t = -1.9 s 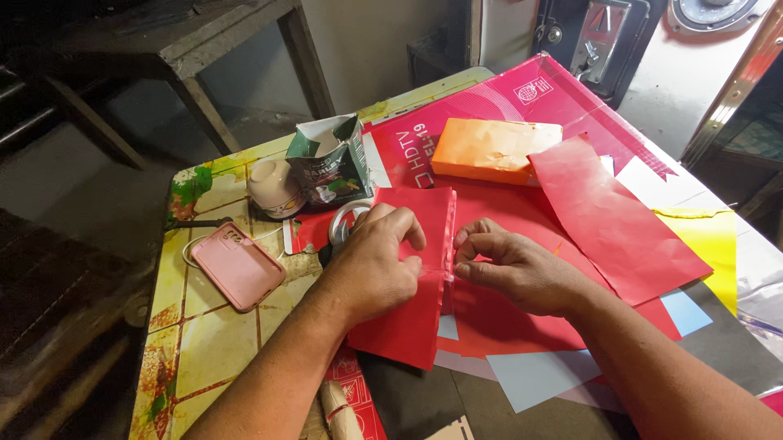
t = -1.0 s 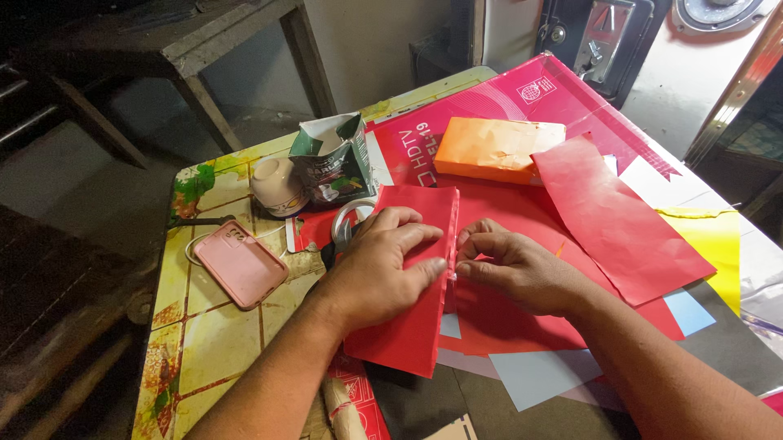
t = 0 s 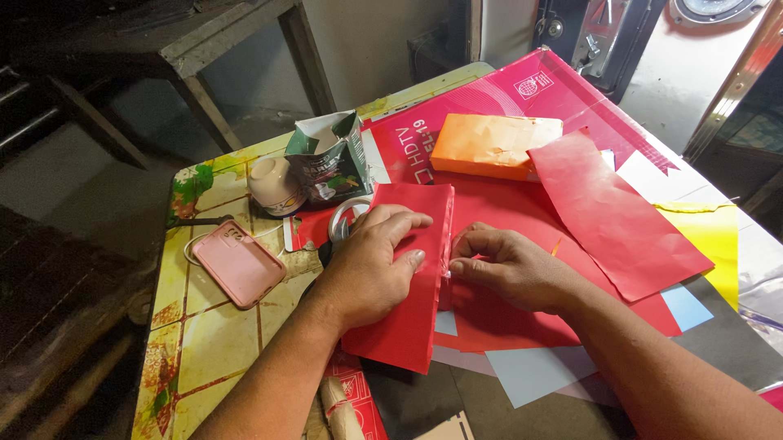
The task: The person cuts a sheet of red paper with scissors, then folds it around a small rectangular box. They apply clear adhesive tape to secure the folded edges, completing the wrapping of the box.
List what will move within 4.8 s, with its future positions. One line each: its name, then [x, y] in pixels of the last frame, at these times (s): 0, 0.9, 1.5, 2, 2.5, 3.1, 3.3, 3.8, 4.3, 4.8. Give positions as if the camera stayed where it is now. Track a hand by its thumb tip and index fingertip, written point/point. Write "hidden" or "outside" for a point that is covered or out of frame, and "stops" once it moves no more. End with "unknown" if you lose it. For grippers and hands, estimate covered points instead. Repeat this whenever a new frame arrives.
roll of clear tape: [351, 219] [351, 219] [351, 219] [338, 226] [381, 201] [418, 225] [412, 228] [391, 229] [412, 228] [426, 239]
left hand: [419, 258]/[425, 224] [317, 238]/[315, 226] [353, 264]/[354, 241] [343, 246]/[342, 240] [379, 243]/[382, 235] [414, 285]/[417, 259] [427, 276]/[422, 259] [412, 263]/[403, 271] [416, 276]/[421, 260] [417, 293]/[427, 274]
right hand: [453, 268]/[458, 272] [463, 270]/[464, 272] [468, 243]/[467, 211] [468, 239]/[471, 206] [449, 204]/[443, 186] [461, 218]/[441, 206] [455, 227]/[434, 213] [432, 254]/[428, 224] [464, 215]/[457, 176] [467, 229]/[431, 182]

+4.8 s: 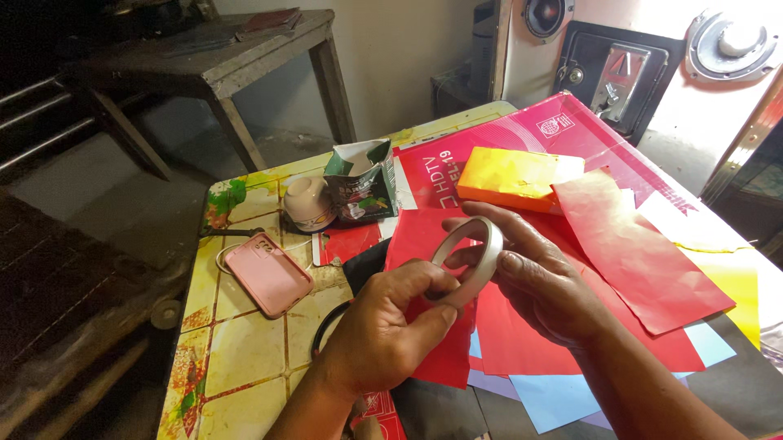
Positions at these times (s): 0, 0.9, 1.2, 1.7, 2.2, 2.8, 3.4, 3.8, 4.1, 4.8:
roll of clear tape: [466, 262] [448, 258] [451, 258] [450, 262] [462, 265] [457, 260] [474, 261] [469, 267] [459, 267] [449, 264]
left hand: [454, 312]/[463, 295] [458, 293]/[458, 272] [464, 294]/[465, 279] [462, 295]/[467, 267] [459, 294]/[460, 273] [458, 300]/[461, 279] [460, 301]/[460, 275] [461, 306]/[462, 287] [457, 301]/[460, 288] [445, 292]/[454, 300]
right hand: [504, 255]/[465, 210] [501, 262]/[482, 209] [471, 296]/[470, 215] [478, 272]/[472, 223] [490, 250]/[477, 236] [478, 266]/[476, 215] [501, 243]/[485, 228] [491, 256]/[482, 215] [493, 272]/[472, 232] [472, 287]/[462, 242]

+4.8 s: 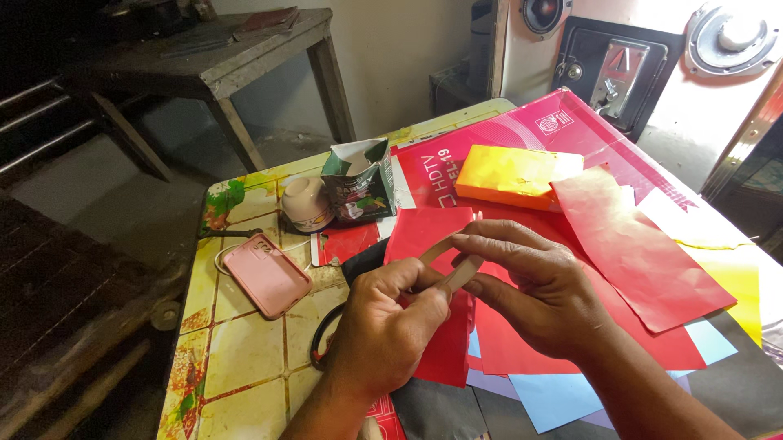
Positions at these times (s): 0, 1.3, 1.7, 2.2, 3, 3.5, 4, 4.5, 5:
roll of clear tape: [445, 265] [426, 244] [426, 245] [424, 244] [426, 245] [433, 254] [426, 252] stops
left hand: [441, 293]/[451, 302] [442, 276]/[447, 268] [445, 281]/[448, 274] [449, 285]/[446, 284] [447, 283]/[442, 283] [454, 289]/[434, 289] [446, 287]/[432, 281] [441, 284]/[431, 275] [425, 276]/[415, 268]
right hand: [470, 288]/[459, 243] [460, 275]/[462, 254] [472, 264]/[474, 256] [467, 271]/[469, 258] [470, 266]/[474, 259] [490, 258]/[488, 254] [492, 268]/[480, 266] [486, 287]/[480, 278] [498, 263]/[491, 234]

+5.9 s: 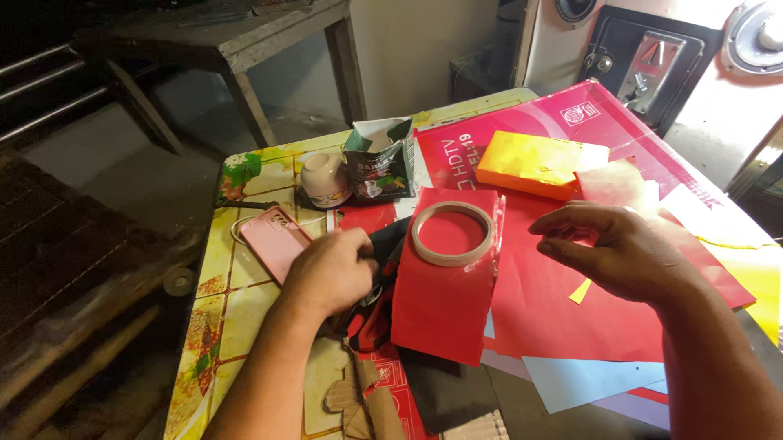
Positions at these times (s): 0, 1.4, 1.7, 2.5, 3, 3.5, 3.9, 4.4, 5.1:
roll of clear tape: [451, 233] [452, 230] [449, 234] [457, 232] [458, 232] [458, 230] [411, 231] [351, 232] [351, 232]
red and black scissors: [377, 297] [456, 287] [462, 322] [493, 312] [491, 310] [492, 312] [433, 267] [370, 263] hidden
left hand: [373, 263]/[366, 246] [444, 265]/[461, 262] [436, 280]/[482, 288] [496, 302]/[506, 320] [498, 312]/[504, 326] [504, 317]/[504, 328] [439, 275]/[444, 271] [371, 288]/[351, 291] [413, 229]/[403, 232]
right hand: [543, 247]/[540, 234] [538, 243]/[532, 234] [534, 246]/[529, 236] [543, 245]/[534, 245] [541, 249]/[529, 244] [540, 249]/[533, 246] [551, 229]/[539, 223] [539, 231]/[524, 225] [512, 245]/[498, 205]

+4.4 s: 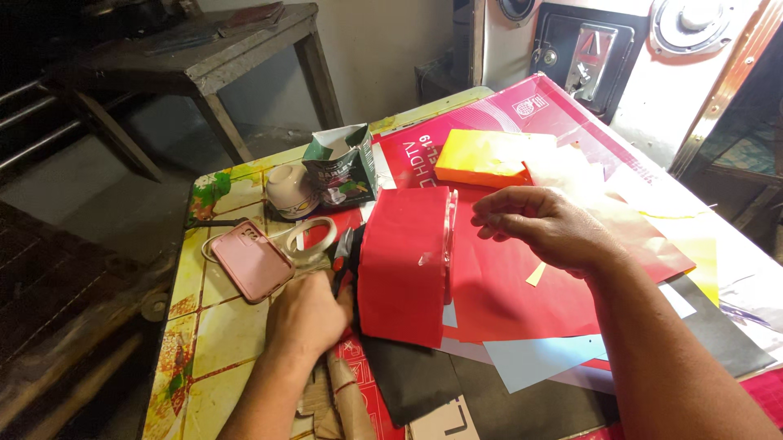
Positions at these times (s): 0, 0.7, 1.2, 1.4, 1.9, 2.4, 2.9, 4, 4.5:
small piece of clear tape: hidden hidden [445, 226] [445, 232] [439, 230] [437, 226] [405, 201] [444, 222] [449, 224]
left hand: [345, 290]/[326, 295] [373, 228]/[365, 233] [439, 208]/[427, 238] [447, 222]/[441, 231] [435, 220]/[433, 230] [419, 215]/[427, 212] [392, 201]/[398, 201] [433, 220]/[433, 219] [437, 221]/[435, 225]
right hand: [491, 219]/[479, 216] [467, 235]/[451, 199] [455, 235]/[469, 165] [447, 239]/[465, 171] [448, 241]/[465, 169] [453, 236]/[472, 166] [477, 211]/[480, 181] [452, 232]/[452, 202] [458, 231]/[455, 210]

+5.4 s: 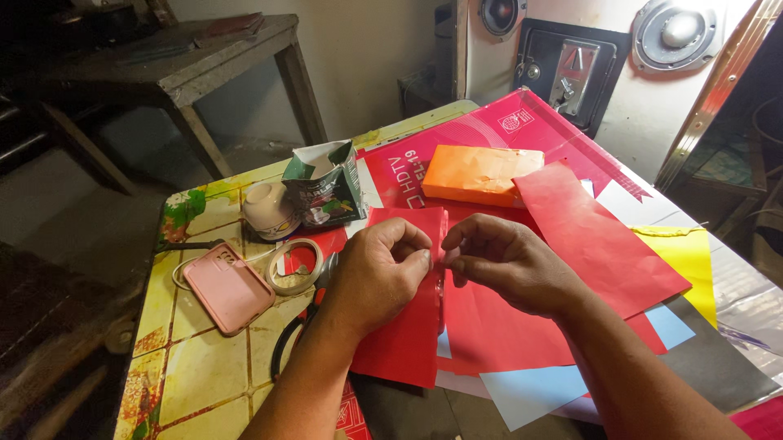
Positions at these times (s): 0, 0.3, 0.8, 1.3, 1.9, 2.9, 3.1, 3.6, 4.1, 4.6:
small piece of clear tape: [438, 258] [438, 260] [438, 262] [442, 262] [443, 269] [439, 278] [438, 280] [438, 279] [437, 280] [433, 286]
left hand: [424, 253]/[423, 250] [423, 252]/[424, 248] [425, 253]/[425, 251] [435, 252]/[427, 250] [429, 251]/[426, 231] [420, 255]/[419, 259] [421, 257]/[421, 260] [421, 261]/[423, 256] [422, 263]/[423, 262] [363, 263]/[380, 258]
right hand: [456, 264]/[448, 250] [455, 269]/[447, 262] [460, 278]/[450, 269] [458, 267]/[455, 271] [457, 275]/[455, 275] [449, 276]/[454, 278] [450, 277]/[454, 278] [446, 276]/[448, 273] [446, 274]/[447, 273] [440, 284]/[448, 287]

